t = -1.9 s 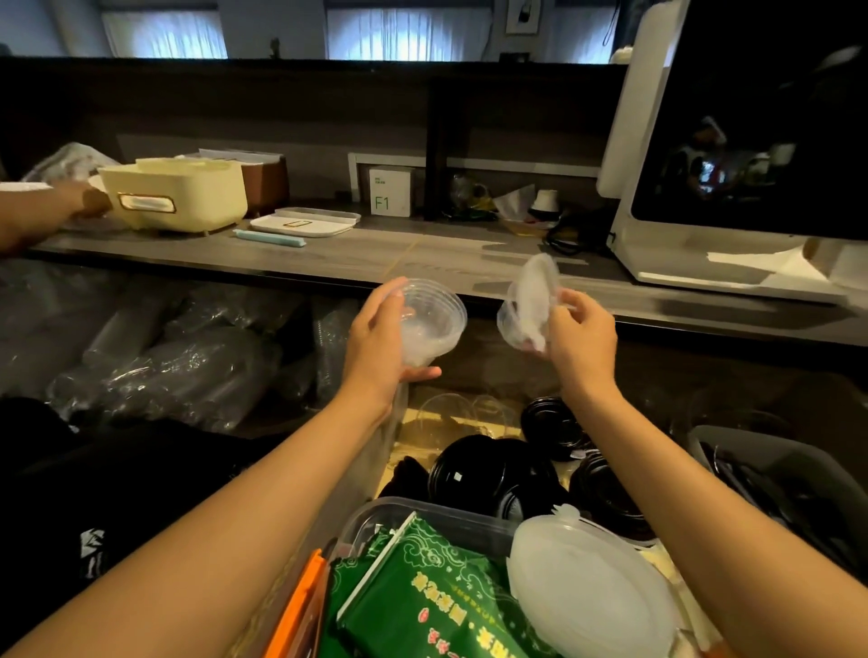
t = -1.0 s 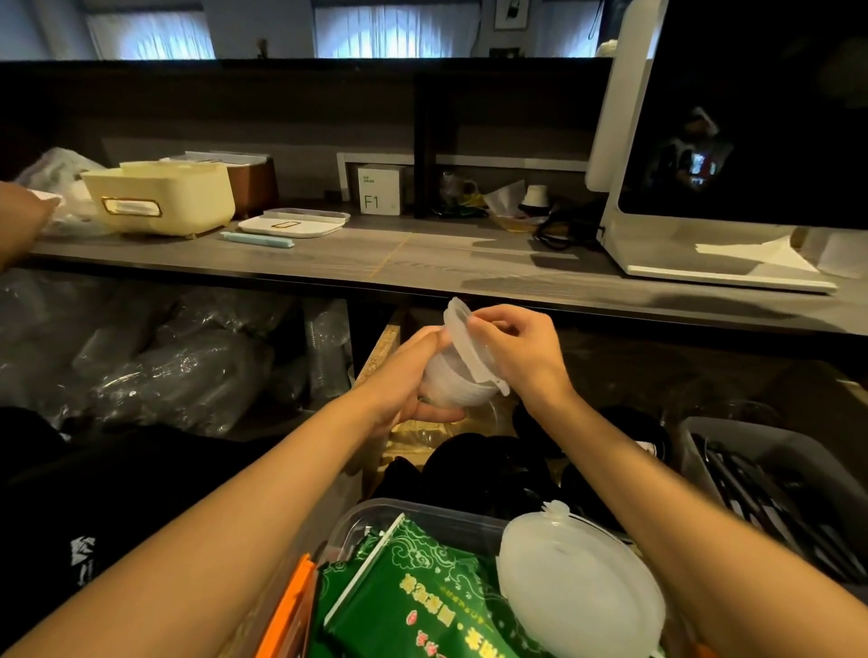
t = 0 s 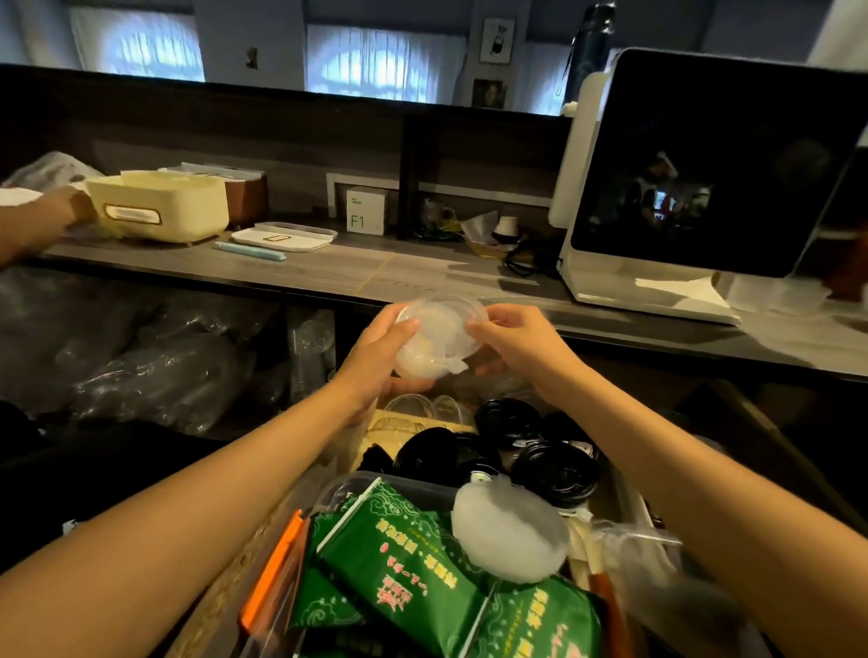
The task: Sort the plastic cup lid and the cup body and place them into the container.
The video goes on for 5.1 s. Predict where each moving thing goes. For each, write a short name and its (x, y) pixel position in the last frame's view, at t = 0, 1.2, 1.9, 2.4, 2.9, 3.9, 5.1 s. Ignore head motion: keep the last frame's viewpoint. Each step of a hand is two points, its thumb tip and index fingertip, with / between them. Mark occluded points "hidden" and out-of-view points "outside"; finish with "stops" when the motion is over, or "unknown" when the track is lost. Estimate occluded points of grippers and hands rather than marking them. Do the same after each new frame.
stack of clear plastic cups: (427, 342) (456, 375) (451, 385) (449, 381) (434, 348) (412, 349) (396, 327)
translucent round lid with tab: (445, 334) (550, 425) (507, 520) stops
clear plastic cup: hidden hidden hidden hidden hidden (444, 401) (398, 317)
left hand: (418, 319)/(429, 306) (432, 347)/(446, 342) (427, 356)/(440, 353) (425, 351)/(440, 348) (412, 320)/(426, 315) (393, 326)/(406, 324) (375, 319)/(375, 301)
right hand: (466, 322)/(459, 327) (541, 394)/(541, 390) (498, 455)/(475, 460) (513, 464)/(474, 450) (517, 299)/(484, 321) (455, 387)/(448, 388) (443, 338)/(435, 345)

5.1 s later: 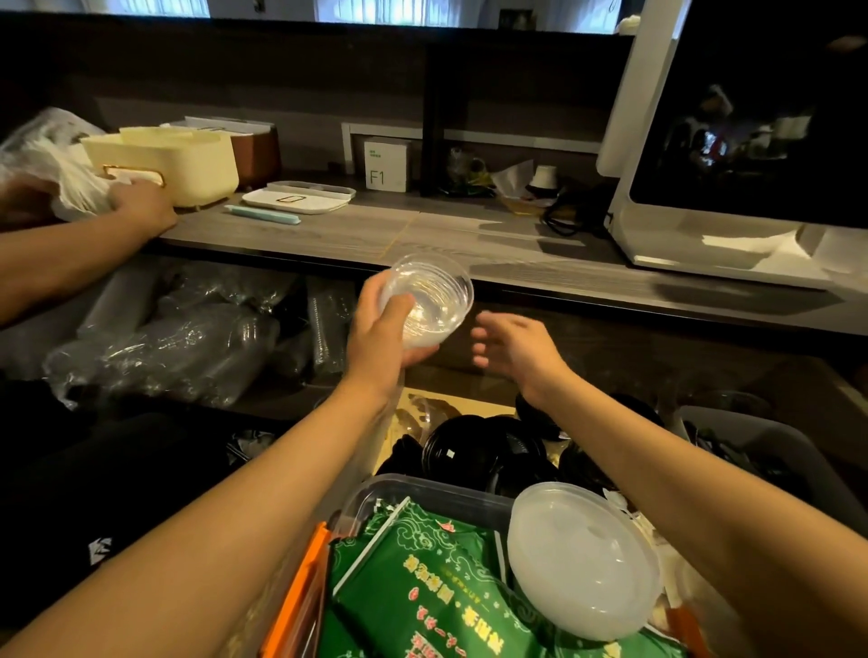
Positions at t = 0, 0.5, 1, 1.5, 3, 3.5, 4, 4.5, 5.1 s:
stack of clear plastic cups: (429, 301) (408, 294) (448, 316) (516, 322) (784, 471) (808, 471) (828, 477) (815, 490) (844, 654)
clear plastic cup: hidden (423, 420) (517, 337) (590, 300) hidden hidden hidden hidden hidden
left hand: (403, 293)/(403, 271) (382, 283)/(373, 265) (423, 297)/(432, 283) (493, 281)/(514, 285) (867, 453)/(777, 403) (861, 457)/(812, 402) outside (827, 414)/outside outside/(801, 604)
right hand: (481, 312)/(471, 320) (421, 405)/(423, 403) (536, 327)/(526, 322) (623, 281)/(610, 251) (841, 402)/(808, 393) outside/(810, 410) outside/(788, 388) outside/(780, 421) outside

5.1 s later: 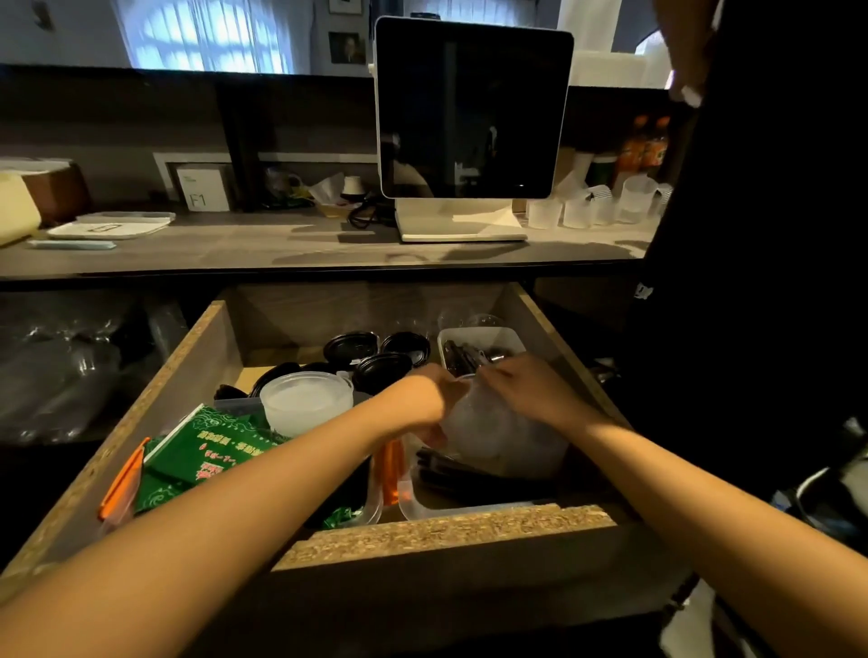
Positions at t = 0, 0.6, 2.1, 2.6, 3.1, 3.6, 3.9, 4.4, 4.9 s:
stack of clear plastic cups: (477, 419) (476, 447) stops
clear plastic cup: hidden hidden hidden hidden hidden (387, 360) (354, 306) (338, 314) (343, 322)
left hand: (464, 417)/(455, 401) (384, 267)/(398, 300) (332, 318)/(355, 349) (329, 317)/(353, 348) (336, 323)/(356, 346) (336, 322)/(354, 346) (337, 302)/(348, 278) (306, 303)/(324, 308) (331, 291)/(351, 289)
right hand: (478, 366)/(482, 396) (422, 291)/(418, 315) (412, 390)/(410, 382) (397, 387)/(406, 386) (393, 381)/(406, 376) (405, 347)/(414, 352) (377, 282)/(350, 304) (361, 288)/(342, 313) (364, 306)/(347, 324)

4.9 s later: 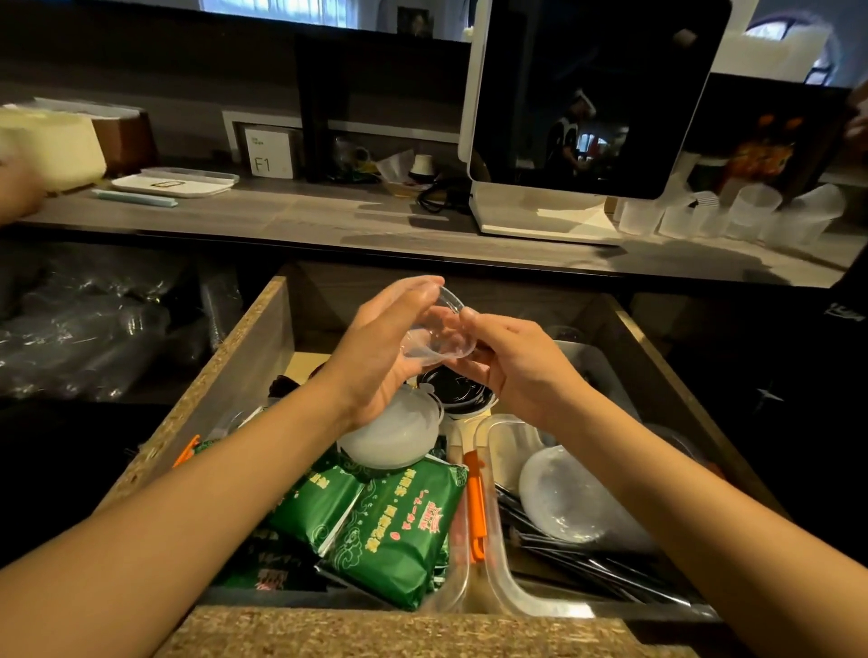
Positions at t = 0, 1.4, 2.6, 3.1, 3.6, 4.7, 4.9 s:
clear plastic cup: (435, 327) (343, 302) (391, 333) (409, 331) (354, 300) (344, 311) (362, 321)
clear plastic cup: hidden (431, 320) (408, 319) hidden hidden hidden hidden
short stack of clear plastic cups: hidden hidden hidden hidden (406, 345) (417, 267) (398, 284)
left hand: (432, 288)/(450, 288) (312, 261)/(344, 268) (404, 284)/(428, 293) (402, 285)/(436, 288) (324, 261)/(347, 268) (319, 272)/(342, 282) (345, 270)/(381, 285)
right hand: (463, 310)/(436, 328) (429, 326)/(434, 332) (399, 340)/(415, 365) (427, 295)/(430, 262) (418, 283)/(417, 284) (426, 263)/(410, 246) (408, 276)/(398, 255)

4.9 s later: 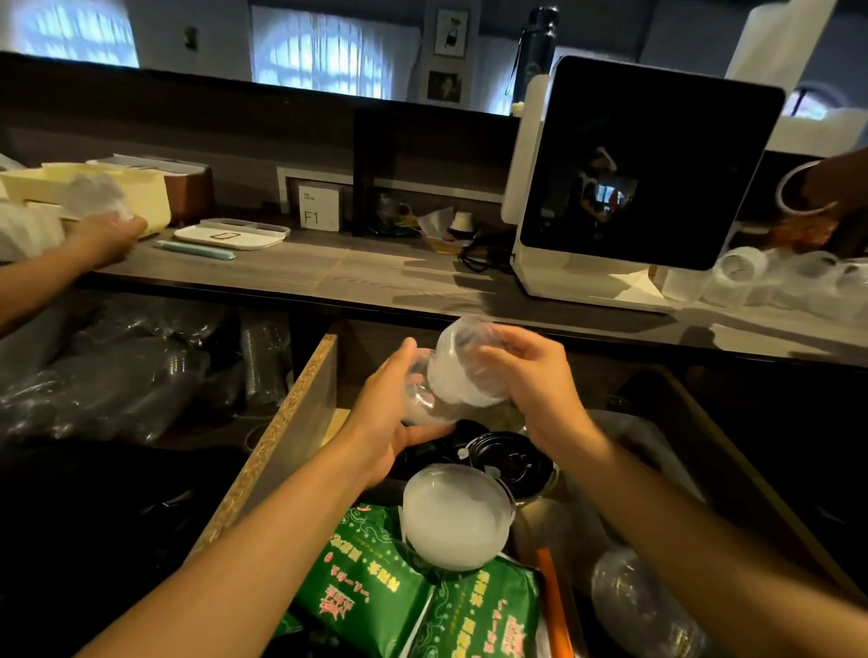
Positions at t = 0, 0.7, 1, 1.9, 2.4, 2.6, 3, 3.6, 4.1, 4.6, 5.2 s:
short stack of clear plastic cups: (467, 362) (470, 393) (480, 367) (447, 374) (456, 370) (453, 370) (447, 373) (425, 357) (441, 366) (447, 367) (452, 372)
clear plastic cup: hidden hidden hidden (532, 375) (470, 347) (458, 353) (449, 360) hidden hidden hidden hidden
clear plastic cup: hidden hidden hidden hidden hidden hidden hidden (469, 414) (485, 343) (452, 353) hidden
left hand: (412, 344)/(445, 358) (467, 363)/(484, 370) (474, 338)/(483, 339) (436, 344)/(450, 355) (444, 327)/(466, 347) (449, 335)/(457, 342) (436, 338)/(450, 338) (408, 323)/(417, 336) (425, 325)/(445, 346) (449, 334)/(457, 339) (443, 333)/(463, 345)
right hand: (477, 353)/(469, 333) (494, 364)/(472, 373) (537, 322)/(496, 350) (547, 367)/(544, 358) (494, 333)/(487, 326) (480, 336)/(471, 330) (464, 343)/(460, 340) (489, 399)/(486, 399) (503, 327)/(493, 323) (469, 330)/(457, 337) (477, 338)/(452, 356)

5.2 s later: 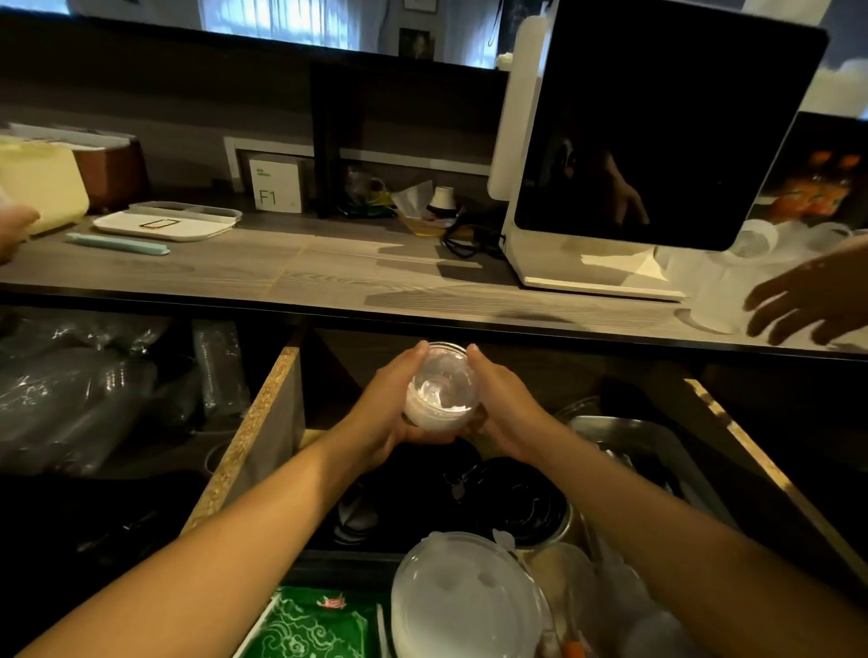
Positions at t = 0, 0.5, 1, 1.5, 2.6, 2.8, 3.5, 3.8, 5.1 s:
short stack of clear plastic cups: (441, 391) (419, 388) (433, 395) (444, 408) (456, 400) (462, 398) (444, 397) (453, 404) (458, 415)
clear plastic cup: hidden (489, 414) (512, 366) (458, 384) hidden hidden hidden hidden hidden
clear plastic cup: hidden hidden hidden hidden hidden hidden (527, 386) (512, 367) hidden
left hand: (428, 345)/(453, 359) (404, 347)/(416, 360) (422, 351)/(437, 366) (439, 349)/(467, 376) (477, 395)/(475, 359) (465, 379)/(472, 362) (433, 358)/(449, 364) (433, 353)/(461, 377) (466, 392)/(478, 385)
right hand: (469, 347)/(440, 369) (488, 420)/(488, 410) (511, 353)/(508, 348) (471, 374)/(465, 369) (479, 330)/(480, 381) (488, 331)/(464, 384) (554, 366)/(543, 363) (529, 339)/(514, 332) (486, 362)/(455, 390)

